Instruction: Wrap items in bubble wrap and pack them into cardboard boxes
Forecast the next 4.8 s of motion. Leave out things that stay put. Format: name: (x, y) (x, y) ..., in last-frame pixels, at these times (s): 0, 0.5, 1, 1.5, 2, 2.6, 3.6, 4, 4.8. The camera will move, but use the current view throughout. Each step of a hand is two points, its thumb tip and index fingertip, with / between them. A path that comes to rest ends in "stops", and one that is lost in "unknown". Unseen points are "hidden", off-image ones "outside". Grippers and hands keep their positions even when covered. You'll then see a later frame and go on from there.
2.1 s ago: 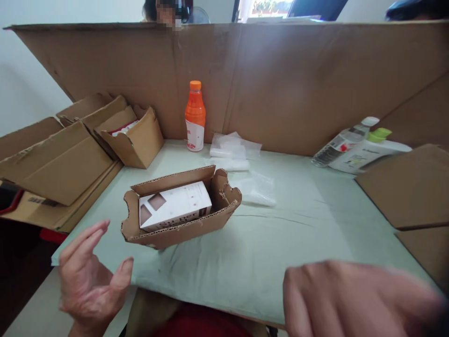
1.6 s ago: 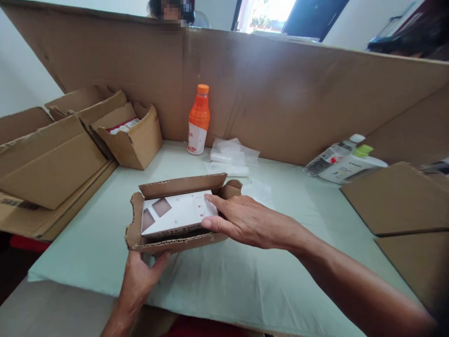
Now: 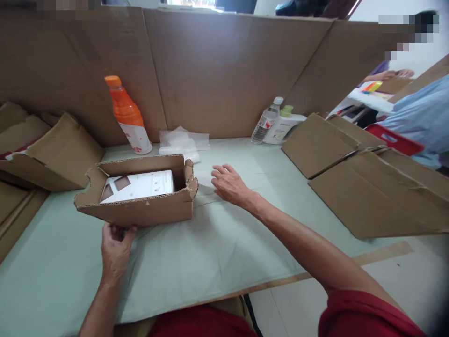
cardboard box with white carton: (139, 197) (143, 200) (146, 199) (145, 199) (160, 173) (162, 163) stops
bubble wrap sheet: (206, 183) (212, 234) (210, 234) (210, 234) (210, 234) (210, 234) (199, 290) (186, 274) (189, 250)
left hand: (137, 225)/(120, 218) (135, 226)/(119, 214) (137, 230)/(117, 214) (139, 230)/(115, 217) (150, 194)/(134, 186) (152, 191)/(133, 181) (190, 291)/(189, 263) (190, 297)/(193, 273) (187, 280)/(194, 269)
right hand: (215, 188)/(214, 186) (213, 220)/(205, 215) (216, 178)/(215, 179) (215, 233)/(212, 213) (188, 185)/(188, 174) (199, 183)/(199, 169) (227, 260)/(225, 238) (219, 267)/(213, 248) (215, 279)/(206, 264)

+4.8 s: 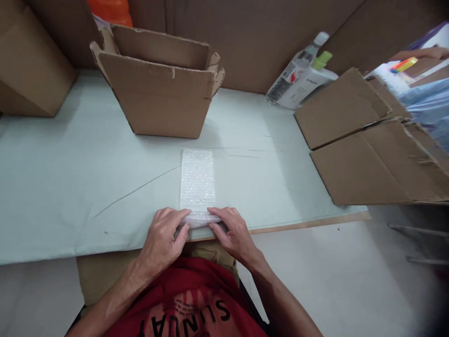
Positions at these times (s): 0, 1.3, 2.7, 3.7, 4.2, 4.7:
cardboard box with white carton: (163, 86) (163, 86) (163, 86) (172, 151) (172, 151) (175, 157)
bubble wrap sheet: (198, 189) (195, 204) (209, 196) (226, 131) (213, 126) (213, 125)
left hand: (186, 221)/(193, 213) (180, 209)/(181, 197) (168, 140)/(170, 99) (185, 178)/(205, 160) (185, 175)/(205, 152) (129, 200)/(84, 171)
right hand: (212, 223)/(205, 211) (205, 222)/(203, 209) (219, 193)/(222, 191) (240, 121)/(234, 108) (218, 129)/(214, 132) (251, 164)/(252, 145)

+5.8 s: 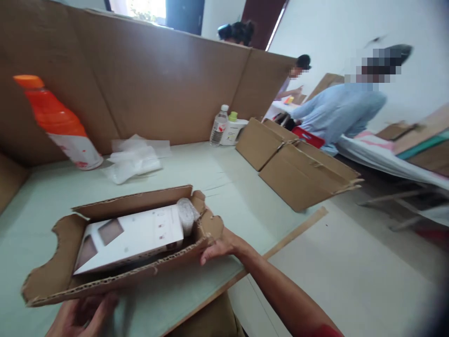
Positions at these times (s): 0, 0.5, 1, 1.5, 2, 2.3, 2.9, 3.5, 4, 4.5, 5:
cardboard box with white carton: hidden (225, 178) (249, 150) (247, 146) stops
bubble wrap sheet: hidden (256, 172) (272, 152) (267, 147) stops
cardboard box with white snack bags: (10, 183) (10, 183) (10, 183) (10, 183) (10, 183) outside outside (45, 265) (80, 193) (80, 196) (87, 202)
bubble wrap sheet: hidden hidden hidden hidden hidden hidden hidden hidden hidden (149, 152) (164, 183)

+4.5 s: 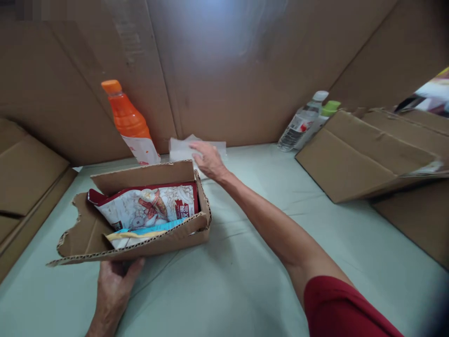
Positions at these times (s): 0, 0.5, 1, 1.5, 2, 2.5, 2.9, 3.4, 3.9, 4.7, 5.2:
cardboard box with white snack bags: (137, 215) (146, 221) (134, 233) stops
bubble wrap sheet: (203, 161) (236, 228) (250, 334) (230, 314) (225, 320) (226, 321) outside outside (210, 335) outside (242, 293)
left hand: (140, 252)/(124, 240) (142, 252)/(122, 235) outside outside/(204, 308) outside outside/(213, 332) outside/(209, 331) outside outside/(193, 315) outside/(186, 317) (82, 303)/outside
right hand: (194, 155)/(186, 148) (259, 244)/(253, 247) outside outside/(263, 331) outside outside outside outside outside outside (252, 296)/(249, 271)

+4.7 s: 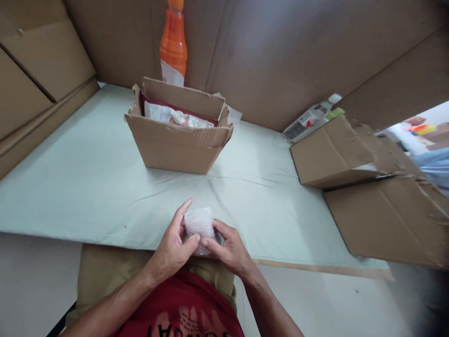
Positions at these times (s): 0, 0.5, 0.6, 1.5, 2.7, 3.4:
cardboard box with white snack bags: (179, 131) (179, 131) (179, 131) (179, 131) (211, 171) (404, 250)
bubble wrap sheet: (199, 229) (258, 150) (258, 108) (181, 131) (207, 179) (415, 216)
left hand: (198, 234)/(190, 201) (156, 144)/(149, 95) (151, 139)/(151, 96) (134, 154)/(114, 124) (171, 192)/(164, 186) (230, 228)/(232, 216)
right hand: (202, 239)/(202, 232) (255, 165)/(257, 157) (255, 128)/(259, 119) (246, 136)/(245, 128) (240, 218)/(259, 168) (379, 267)/outside

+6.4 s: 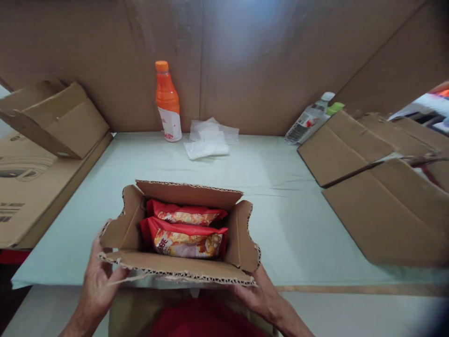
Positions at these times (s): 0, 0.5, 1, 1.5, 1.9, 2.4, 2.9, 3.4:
cardboard box with red snack bags: (182, 236) (180, 174) (162, 176) (167, 170) (170, 166) (175, 164) (174, 164) (168, 162)
bubble wrap sheet: hidden hidden (221, 139) (218, 142) (222, 144) (223, 139) (243, 184) (243, 184)
left hand: (132, 254)/(120, 240) (166, 193)/(152, 177) (162, 197)/(153, 194) (163, 191)/(151, 184) (161, 188)/(149, 179) (163, 188)/(152, 178) (160, 190)/(148, 177) (155, 187)/(143, 177)

